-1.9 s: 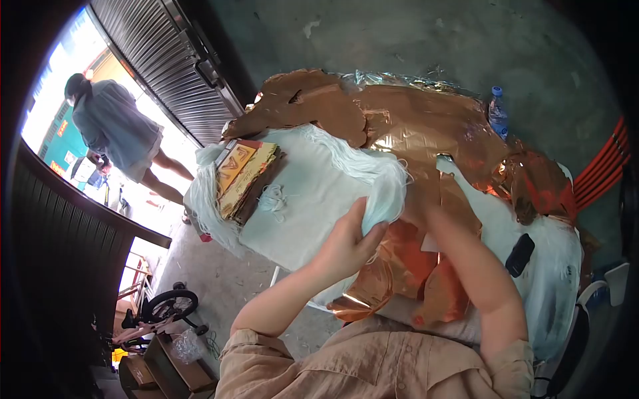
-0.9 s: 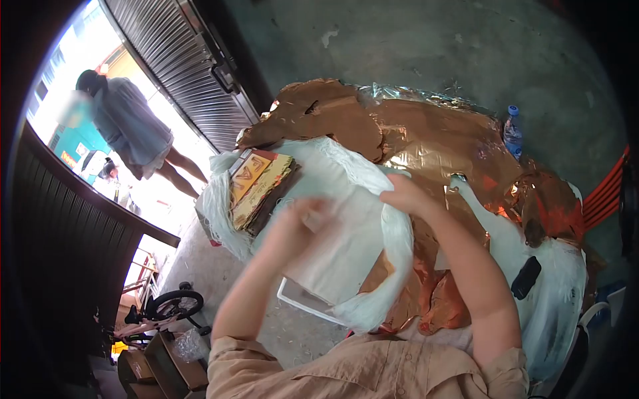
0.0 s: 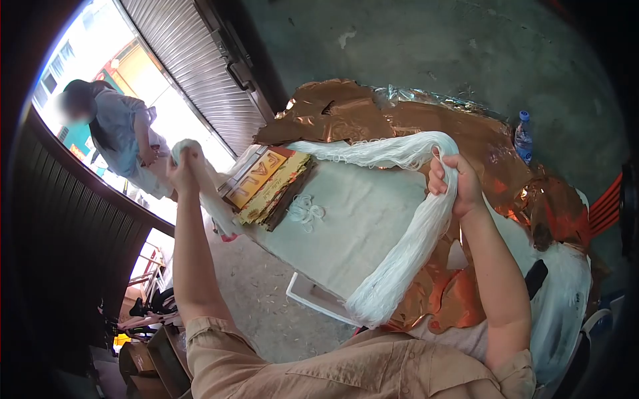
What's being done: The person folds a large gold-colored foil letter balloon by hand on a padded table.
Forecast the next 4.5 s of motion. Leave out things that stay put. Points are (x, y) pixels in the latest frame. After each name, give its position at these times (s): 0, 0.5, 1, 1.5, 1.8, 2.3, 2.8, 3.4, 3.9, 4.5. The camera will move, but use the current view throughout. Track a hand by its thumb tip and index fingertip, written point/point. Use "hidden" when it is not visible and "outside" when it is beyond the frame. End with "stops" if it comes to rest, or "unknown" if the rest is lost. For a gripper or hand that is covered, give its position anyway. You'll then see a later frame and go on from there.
bundle of white string: (414, 152) (392, 174) (359, 192) (398, 144) (414, 142) (421, 195) (406, 238) (442, 241) (413, 354) (484, 381)
left hand: (184, 148)/(184, 148) (273, 153)/(266, 136) (316, 205)/(311, 196) (266, 213)/(266, 197) (271, 214)/(266, 196) (329, 186)/(352, 204) (342, 195)/(367, 190) unknown
right hand: (446, 157)/(432, 153) (419, 171)/(406, 173) (353, 189)/(346, 193) (416, 94)/(410, 104) (461, 81)/(463, 101) (443, 129)/(418, 139) (506, 197)/(487, 196) (592, 221)/(578, 255) unknown

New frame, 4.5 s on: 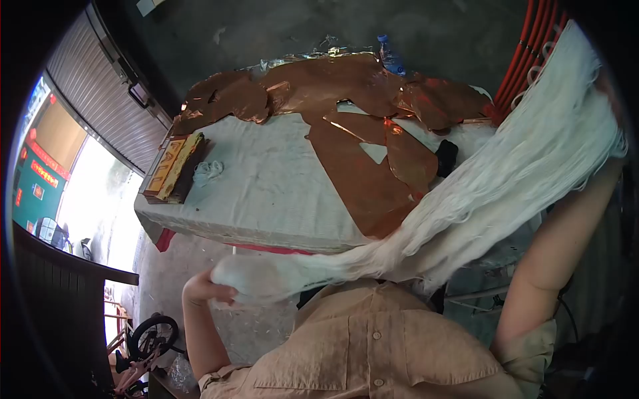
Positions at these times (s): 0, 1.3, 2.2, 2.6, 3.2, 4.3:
bundle of white string: (419, 234) (445, 278) (374, 257) (336, 245) hidden hidden
gold foil letter A balloon: (364, 170) (364, 170) (364, 170) (373, 172) (328, 175) (335, 162)
left hand: (229, 287)/(236, 270) (385, 276)/(393, 257) (383, 266)/(395, 264) (362, 190)/(363, 161) (307, 180)/(321, 162) (293, 80)/(292, 82)

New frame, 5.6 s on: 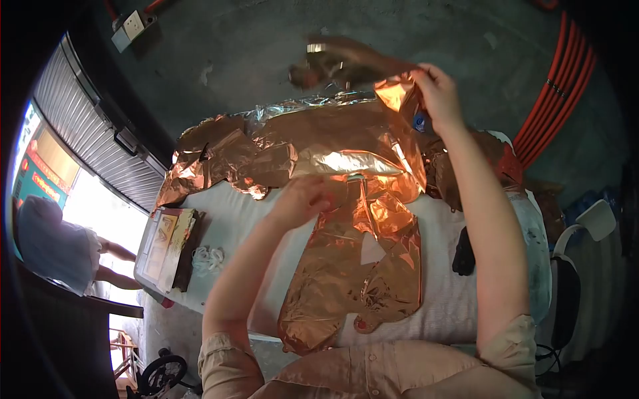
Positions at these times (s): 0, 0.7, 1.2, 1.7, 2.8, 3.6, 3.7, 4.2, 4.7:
gold foil letter A balloon: (349, 259) (352, 281) (321, 334) (321, 334) (310, 330) stops
gold foil letter balloon: (364, 68) (326, 200) (369, 260) (377, 280) (365, 282) (364, 279) (364, 277) (364, 283) (365, 286)
left hand: (319, 198)/(321, 185) (335, 273)/(340, 245) (326, 284)/(342, 254) (338, 299)/(341, 260) (317, 302)/(324, 266) unknown
right hand: (413, 71)/(408, 66) (399, 202)/(384, 200) (403, 293)/(382, 275) (426, 321)/(441, 283) (397, 276)/(403, 253) (416, 299)/(413, 262) (424, 298)/(418, 263) (426, 293)/(421, 270) (453, 286)/(447, 270)

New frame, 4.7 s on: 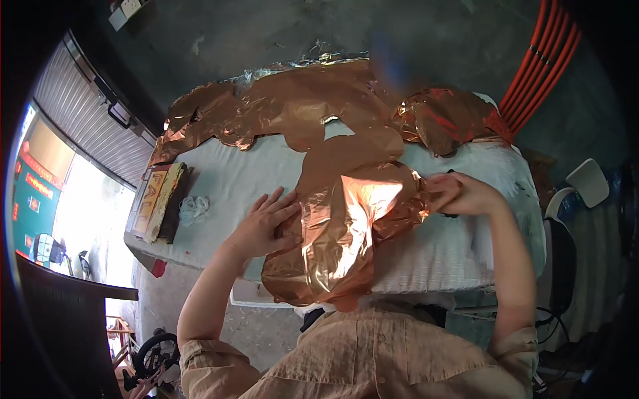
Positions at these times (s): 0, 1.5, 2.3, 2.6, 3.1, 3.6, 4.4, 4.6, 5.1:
gold foil letter balloon: (447, 118) (447, 118) (447, 118) (447, 118) (447, 118) (447, 118) (447, 118) (448, 113) (437, 109)
left hand: (294, 242)/(299, 203) (298, 232)/(303, 201) (301, 237)/(306, 202) (297, 241)/(303, 205) (298, 242)/(304, 204) (293, 243)/(299, 209) (335, 206)/(338, 189) stops
right hand: (437, 216)/(429, 201) (365, 235)/(363, 188) (346, 232)/(344, 193) (330, 228)/(324, 189) unknown

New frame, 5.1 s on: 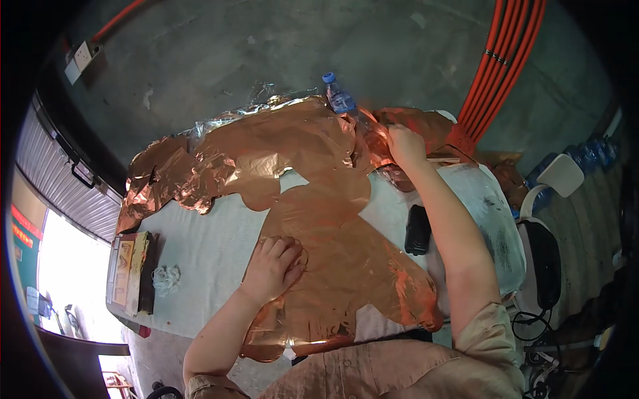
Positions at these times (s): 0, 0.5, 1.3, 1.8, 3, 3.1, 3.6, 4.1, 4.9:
gold foil letter balloon: (394, 140) (385, 140) (383, 148) (381, 151) (379, 150) (378, 150) (377, 164) stops
left hand: (299, 266)/(300, 247) (299, 268)/(299, 248) (298, 267)/(299, 249) (298, 267)/(299, 249) (298, 267)/(299, 249) (298, 267)/(299, 248) (299, 269)/(298, 252) (323, 254)/(327, 232) (282, 297)/(276, 268)
right hand: (386, 136)/(390, 137) (371, 161)/(376, 149) (379, 140)/(386, 149) (369, 147)/(380, 154) (366, 174)/(375, 173) (367, 171)/(375, 171) (367, 158)/(381, 160) (377, 153)/(378, 140) (383, 156)/(382, 152)

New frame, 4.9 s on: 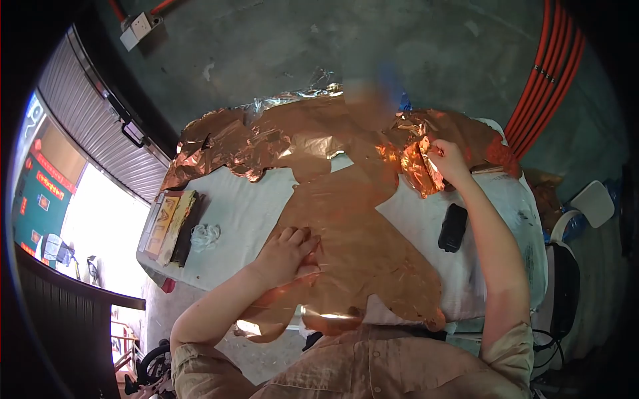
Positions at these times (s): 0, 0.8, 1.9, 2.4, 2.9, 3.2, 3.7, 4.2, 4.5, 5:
gold foil letter balloon: (421, 162) (434, 162) (431, 118) (390, 194) (347, 244) (319, 252) (311, 248) (316, 237) (317, 238) (321, 241)
gold foil letter balloon: hidden hidden hidden (465, 146) (456, 144) (448, 147) (433, 147) (432, 151) (454, 149) (441, 153)
left hand: (316, 267)/(315, 239) (399, 203)/(406, 176) (413, 154)/(418, 157) (361, 198)/(363, 194) (339, 202)/(340, 203) (300, 214)/(305, 213) (284, 205)/(290, 204) (299, 209)/(303, 212) stops
right hand: (430, 153)/(430, 148) (438, 148)/(442, 149) (428, 74)/(412, 65) (385, 246)/(369, 228) (424, 179)/(425, 158) (430, 172)/(435, 167) (432, 192)/(433, 181) (463, 140)/(466, 138) (516, 129)/(518, 125) (474, 157)/(478, 141)

